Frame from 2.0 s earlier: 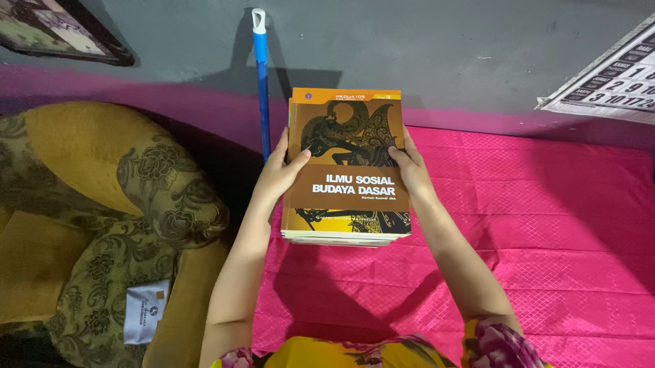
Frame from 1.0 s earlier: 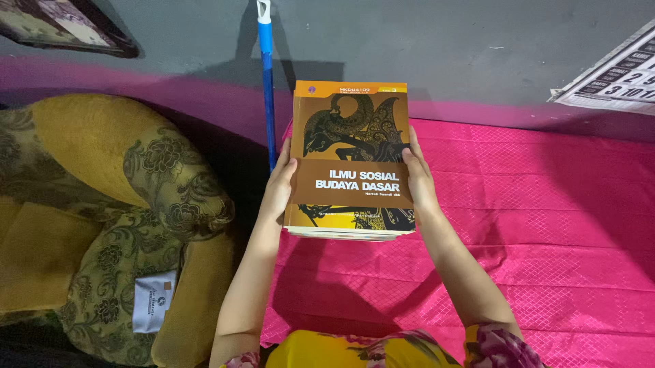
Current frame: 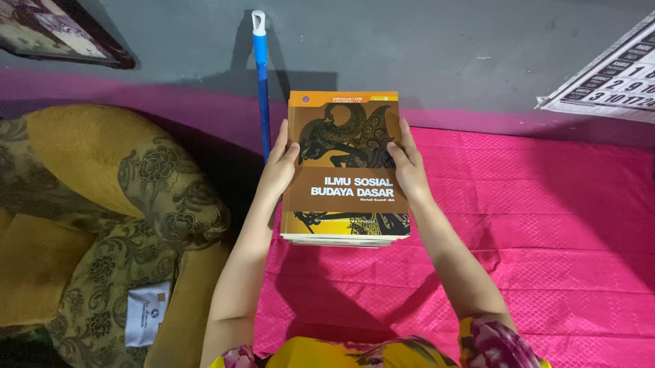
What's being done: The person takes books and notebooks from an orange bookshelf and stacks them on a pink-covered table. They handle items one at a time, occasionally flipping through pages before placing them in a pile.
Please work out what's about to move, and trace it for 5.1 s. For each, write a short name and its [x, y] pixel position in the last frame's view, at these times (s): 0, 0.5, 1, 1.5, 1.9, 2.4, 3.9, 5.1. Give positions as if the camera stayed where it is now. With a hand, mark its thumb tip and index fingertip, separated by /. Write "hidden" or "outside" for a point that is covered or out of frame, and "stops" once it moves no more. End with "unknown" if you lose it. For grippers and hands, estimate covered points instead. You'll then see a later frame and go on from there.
brown Ilmu Sosial Budaya Dasar book: [345, 163] [344, 161] [343, 161] [347, 146] [250, 101] stops
left hand: [296, 141]/[286, 121] [295, 160]/[285, 137] [295, 170]/[282, 145] [323, 190]/[317, 159] [449, 292]/[462, 279] outside outside outside
right hand: [392, 145]/[404, 121] [398, 155]/[406, 130] [397, 167]/[404, 142] [410, 177]/[411, 156] [501, 259]/[499, 239] outside outside outside

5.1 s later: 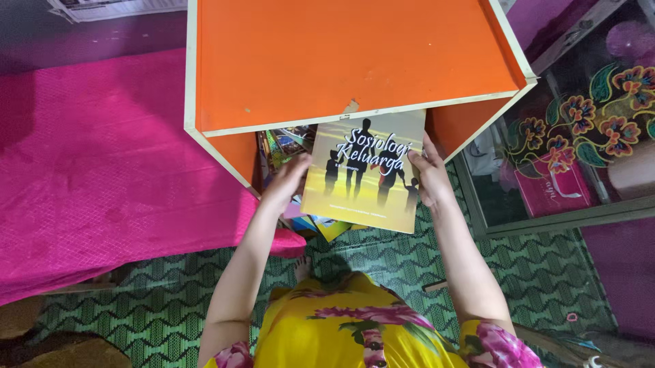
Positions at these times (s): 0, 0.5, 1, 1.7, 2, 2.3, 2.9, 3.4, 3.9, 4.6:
yellow Sosiologi Keluarga book: [365, 164] [336, 163] [271, 201] [139, 252] [54, 277] [2, 295] outside outside outside outside
left hand: [311, 156]/[309, 151] [308, 174]/[296, 160] [252, 209]/[247, 194] [133, 263]/[138, 246] [47, 290]/[59, 273] outside/[7, 297] outside outside outside outside
right hand: [411, 152]/[417, 129] [366, 160]/[378, 128] [305, 179]/[312, 156] [185, 224]/[195, 201] [101, 242]/[113, 217] [44, 256]/[59, 228] outside outside outside outside

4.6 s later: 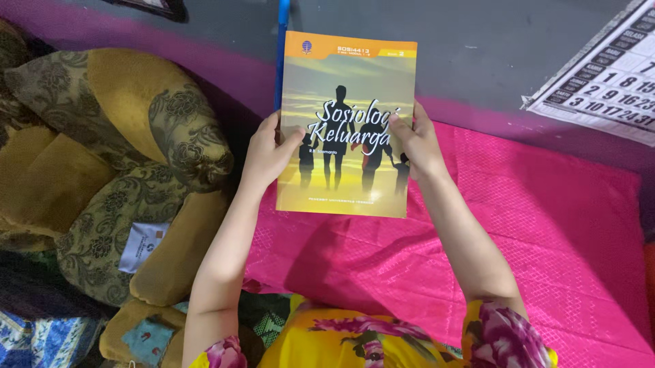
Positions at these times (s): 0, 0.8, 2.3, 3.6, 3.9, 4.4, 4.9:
yellow Sosiologi Keluarga book: [346, 128] [339, 116] [336, 124] [343, 141] hidden hidden hidden
left hand: [304, 129]/[292, 108] [300, 111]/[297, 101] [295, 107]/[285, 85] [464, 272]/[476, 262] [521, 351]/[532, 347] outside outside
right hand: [391, 115]/[395, 96] [376, 100]/[386, 82] [385, 116]/[403, 90] [531, 285]/[536, 269] outside outside outside

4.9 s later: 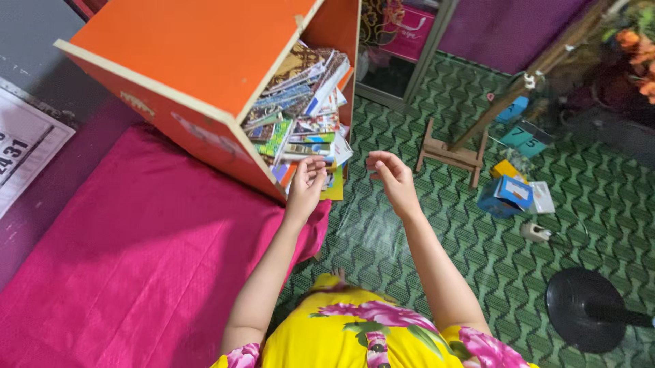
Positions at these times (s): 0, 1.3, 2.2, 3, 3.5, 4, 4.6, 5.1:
bunch of brown batik-patterned notebooks: [292, 63] [317, 66] [317, 106] [297, 207] [251, 276] [205, 272] [114, 304] [93, 331]
left hand: [324, 171]/[321, 160] [286, 78]/[276, 68] [302, 113]/[292, 117] [290, 220]/[281, 223] [225, 313]/[225, 319] [191, 308]/[198, 297] [84, 355]/[99, 334] outside/[66, 352]
right hand: [378, 163]/[371, 155] [327, 44]/[321, 36] [312, 78]/[305, 77] [284, 160]/[283, 157] [260, 252]/[233, 242] [205, 244]/[189, 232] [129, 264]/[127, 271] [128, 295]/[120, 295]

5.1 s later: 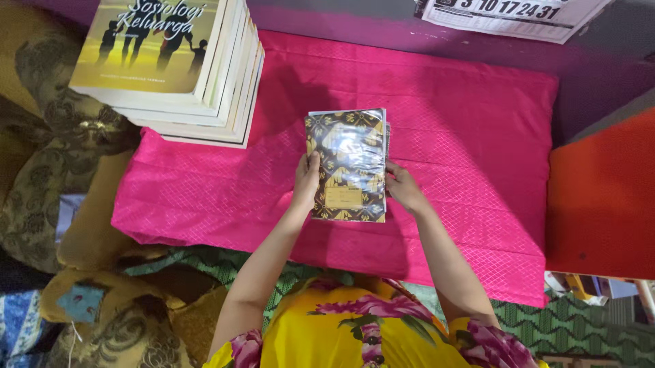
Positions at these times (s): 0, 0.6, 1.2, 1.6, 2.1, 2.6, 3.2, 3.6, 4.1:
bunch of brown batik-patterned notebooks: [347, 166] [382, 168] [379, 168] [383, 165] [397, 163] [398, 165] [385, 163] [379, 170] [377, 170]
left hand: [315, 152]/[320, 153] [355, 167]/[350, 152] [362, 164]/[353, 149] [364, 163]/[354, 152] [405, 160]/[402, 132] [420, 154]/[427, 137] [375, 140]/[354, 125] [415, 189]/[395, 153] [354, 160]/[356, 150]
right hand: [380, 175]/[372, 166] [408, 171]/[423, 151] [410, 177]/[435, 155] [407, 170]/[419, 153] [405, 170]/[419, 148] [429, 170]/[433, 156] [432, 152]/[417, 152] [415, 169]/[418, 158] [404, 162]/[414, 164]

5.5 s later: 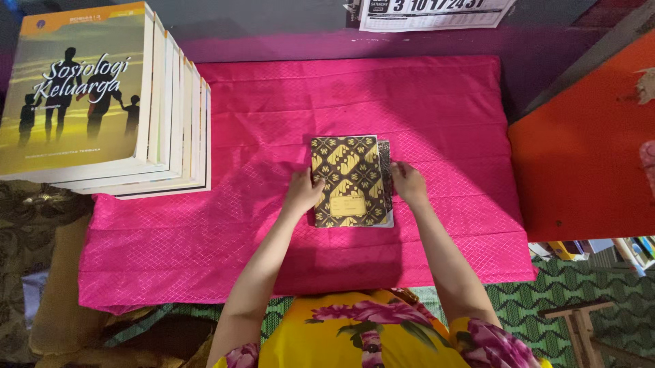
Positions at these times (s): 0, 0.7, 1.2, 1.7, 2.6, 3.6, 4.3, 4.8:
bunch of brown batik-patterned notebooks: [349, 181] [370, 181] [412, 198] [417, 207] [354, 169] [293, 160] [265, 130] [261, 129]
left hand: [324, 180]/[316, 176] [355, 176]/[346, 159] [401, 206]/[397, 196] [406, 220]/[402, 209] [339, 200]/[334, 189] [275, 184]/[267, 178] [247, 148]/[224, 132] [246, 148]/[220, 128]
right hand: [393, 163]/[397, 163] [396, 169]/[393, 168] [429, 199]/[430, 189] [430, 210]/[428, 203] [373, 180]/[371, 172] [316, 161]/[313, 154] [282, 132]/[285, 125] [281, 136]/[304, 111]

